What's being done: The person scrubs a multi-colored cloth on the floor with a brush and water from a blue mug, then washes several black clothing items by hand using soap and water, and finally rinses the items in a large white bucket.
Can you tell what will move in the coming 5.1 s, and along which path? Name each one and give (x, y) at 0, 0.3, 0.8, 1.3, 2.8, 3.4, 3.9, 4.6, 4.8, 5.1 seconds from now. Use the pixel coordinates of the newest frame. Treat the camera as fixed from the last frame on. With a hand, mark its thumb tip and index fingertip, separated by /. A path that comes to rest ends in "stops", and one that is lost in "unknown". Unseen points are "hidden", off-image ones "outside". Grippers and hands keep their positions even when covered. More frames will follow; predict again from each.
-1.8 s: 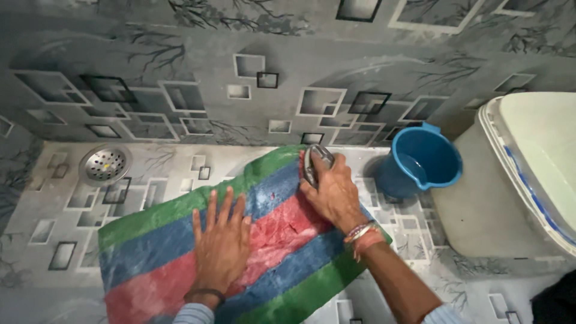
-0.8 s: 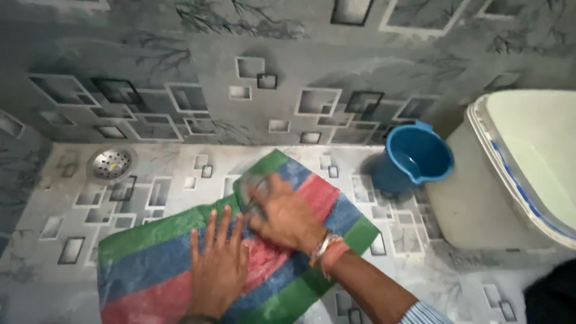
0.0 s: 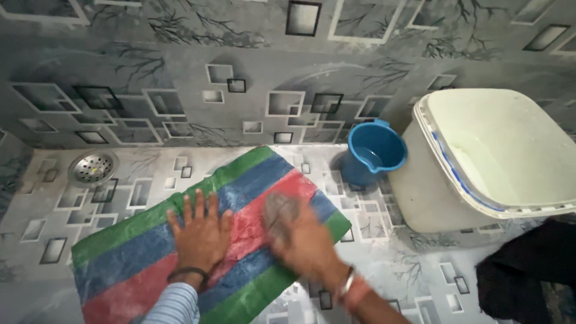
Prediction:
green, blue and red striped cloth: (214, 245) (216, 245) (204, 254) (211, 225) (244, 259) stops
grey oval scrub brush: (281, 214) (342, 196) (327, 211) (312, 218) (333, 228) stops
blue plastic mug: (373, 153) (373, 153) (373, 153) (373, 153) (406, 120) (276, 188) (299, 186) (286, 156) (250, 147) (246, 62)
left hand: (228, 213)/(211, 192) (258, 242)/(246, 212) (250, 235)/(235, 207) (255, 215)/(240, 188) (362, 88)/(343, 73) (206, 222)/(211, 225) (208, 210)/(210, 217) (259, 153)/(240, 143) (269, 162)/(267, 149) (284, 120)/(282, 120)
right hand: (275, 242)/(277, 205) (328, 210)/(340, 182) (313, 232)/(324, 199) (290, 227)/(296, 191) (423, 151)/(428, 132) (291, 224)/(280, 209) (314, 233)/(318, 190) (331, 181)/(332, 168) (270, 173)/(260, 182) (265, 138)/(246, 131)

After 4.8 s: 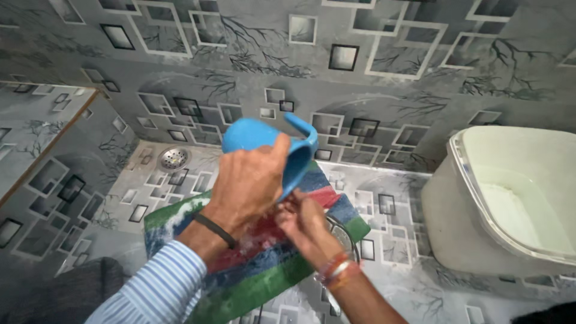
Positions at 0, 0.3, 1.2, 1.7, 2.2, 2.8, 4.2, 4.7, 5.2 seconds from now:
blue plastic mug: (268, 153) (274, 93) (553, 153) (525, 209) (511, 196) (370, 175) (310, 179) (356, 170) (397, 178)
left hand: (277, 165)/(276, 154) (292, 135)/(289, 134) (490, 139)/(462, 124) (469, 175)/(455, 140) (437, 169)/(420, 136) (252, 170)/(253, 170) (289, 174)/(274, 163) (339, 169)/(328, 160) (341, 200)/(336, 181)
right hand: (292, 184)/(282, 189) (292, 153)/(279, 146) (537, 167)/outside (483, 204)/(486, 195) (506, 205)/(533, 203) (373, 211)/(402, 194) (338, 198)/(343, 187) (369, 189)/(369, 181) (404, 188)/(411, 186)

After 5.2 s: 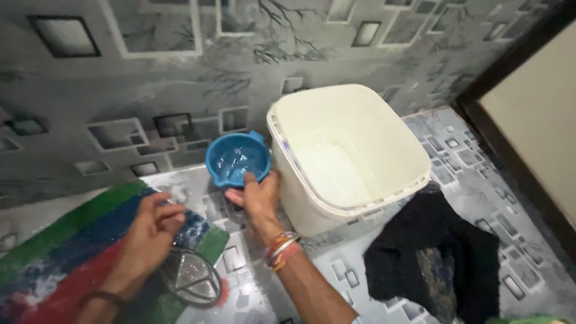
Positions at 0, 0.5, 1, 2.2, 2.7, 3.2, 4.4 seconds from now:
green, blue and red striped cloth: (95, 265) (72, 292) (47, 319) (34, 320) (41, 321) outside outside
grey oval scrub brush: (192, 276) (171, 270) (158, 215) (15, 268) (125, 231) (189, 234) (212, 243)
left hand: (185, 214)/(173, 193) (126, 308)/(96, 274) (122, 315)/(86, 285) outside outside/(5, 305) (120, 317)/(84, 288) outside/(116, 304)
right hand: (246, 173)/(255, 166) (161, 306)/(165, 259) (147, 237)/(144, 207) (21, 299)/outside (118, 257)/(117, 227) (170, 261)/(179, 225) (197, 281)/(198, 243)

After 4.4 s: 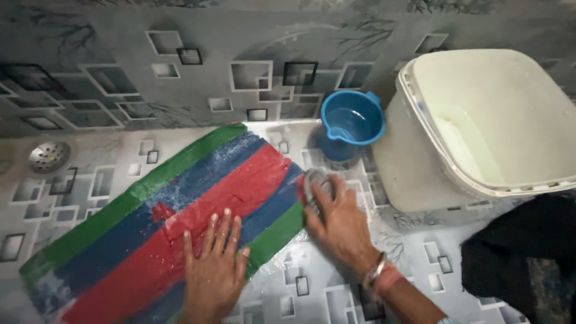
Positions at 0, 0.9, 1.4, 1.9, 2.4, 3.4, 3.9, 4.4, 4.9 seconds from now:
green, blue and red striped cloth: (180, 234) (174, 232) (172, 224) (167, 234) (177, 220) (179, 229) (188, 223) (196, 212) (192, 211)
grey oval scrub brush: (317, 191) (303, 187) (272, 199) (281, 193) (218, 243) (288, 205) (251, 193) (186, 301) (223, 239)
left hand: (244, 254)/(234, 220) (210, 278)/(180, 243) (163, 287)/(132, 259) (158, 292)/(128, 265) (145, 300)/(116, 275) (148, 299)/(118, 275) (178, 274)/(146, 246) (154, 310)/(120, 279) (184, 319)/(134, 292)
right hand: (302, 221)/(307, 187) (286, 207)/(296, 175) (258, 225)/(263, 196) (267, 215)/(275, 182) (216, 277)/(213, 234) (273, 226)/(278, 192) (248, 219)/(244, 188) (200, 322)/(179, 293) (225, 263)/(222, 228)

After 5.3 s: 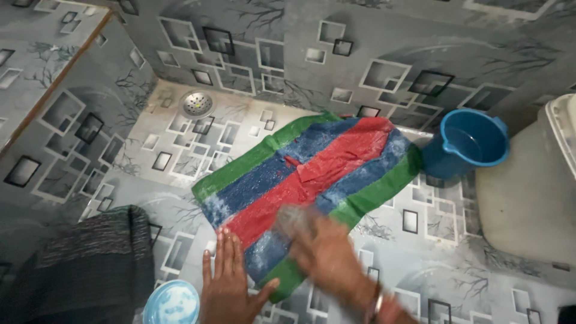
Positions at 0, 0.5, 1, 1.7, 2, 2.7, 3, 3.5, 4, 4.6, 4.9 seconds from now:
green, blue and red striped cloth: (299, 187) (291, 193) (293, 189) (298, 192) (293, 189) (288, 192) (290, 195) (295, 196) (290, 198) stops
grey oval scrub brush: (295, 225) (284, 185) (236, 194) (256, 140) (220, 172) (177, 209) (205, 176) (204, 189) (236, 167) (220, 166) (254, 152)
left hand: (275, 281)/(231, 237) (268, 284)/(219, 239) (226, 234)/(202, 216) (226, 242)/(201, 221) (225, 242)/(198, 221) (230, 240)/(207, 217) (226, 245)/(204, 224) (217, 223)/(194, 197) (214, 225)/(189, 201) stops
right hand: (295, 256)/(290, 226) (276, 209)/(278, 181) (239, 224)/(223, 192) (244, 159)/(240, 134) (226, 197)/(217, 173) (184, 239)/(173, 218) (202, 197)/(198, 176) (207, 215)/(201, 188) (233, 195)/(234, 168) (211, 194)/(212, 163) (236, 173)/(240, 148)

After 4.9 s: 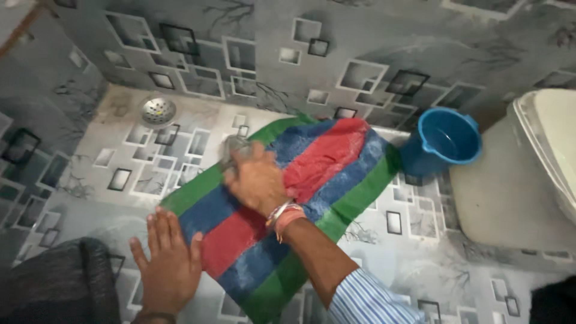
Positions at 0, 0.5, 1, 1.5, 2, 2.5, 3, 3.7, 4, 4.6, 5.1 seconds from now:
green, blue and red striped cloth: (279, 202) (276, 200) (276, 197) (280, 201) (275, 197) (268, 201) (277, 194) (271, 191) (268, 196) (279, 208) (278, 209)
grey oval scrub brush: (237, 156) (250, 158) (241, 218) (273, 222) (291, 209) (321, 175) (345, 138) (256, 141) (295, 156) (329, 134) (315, 126)
left hand: (197, 237)/(168, 212) (197, 236)/(167, 212) (209, 240)/(181, 213) (236, 234)/(206, 210) (237, 231)/(211, 205) (243, 216)/(215, 191) (250, 208)/(224, 183) (264, 208)/(251, 180) (260, 208)/(245, 183) (276, 206)/(261, 180) (277, 206)/(262, 180)
right hand: (219, 180)/(221, 152) (238, 184)/(244, 149) (241, 249)/(239, 205) (275, 248)/(271, 210) (288, 232)/(285, 201) (311, 199)/(316, 172) (324, 153)/(335, 129) (253, 165)/(255, 133) (281, 174)/(293, 146) (314, 149)/(322, 130) (293, 147)/(301, 124)

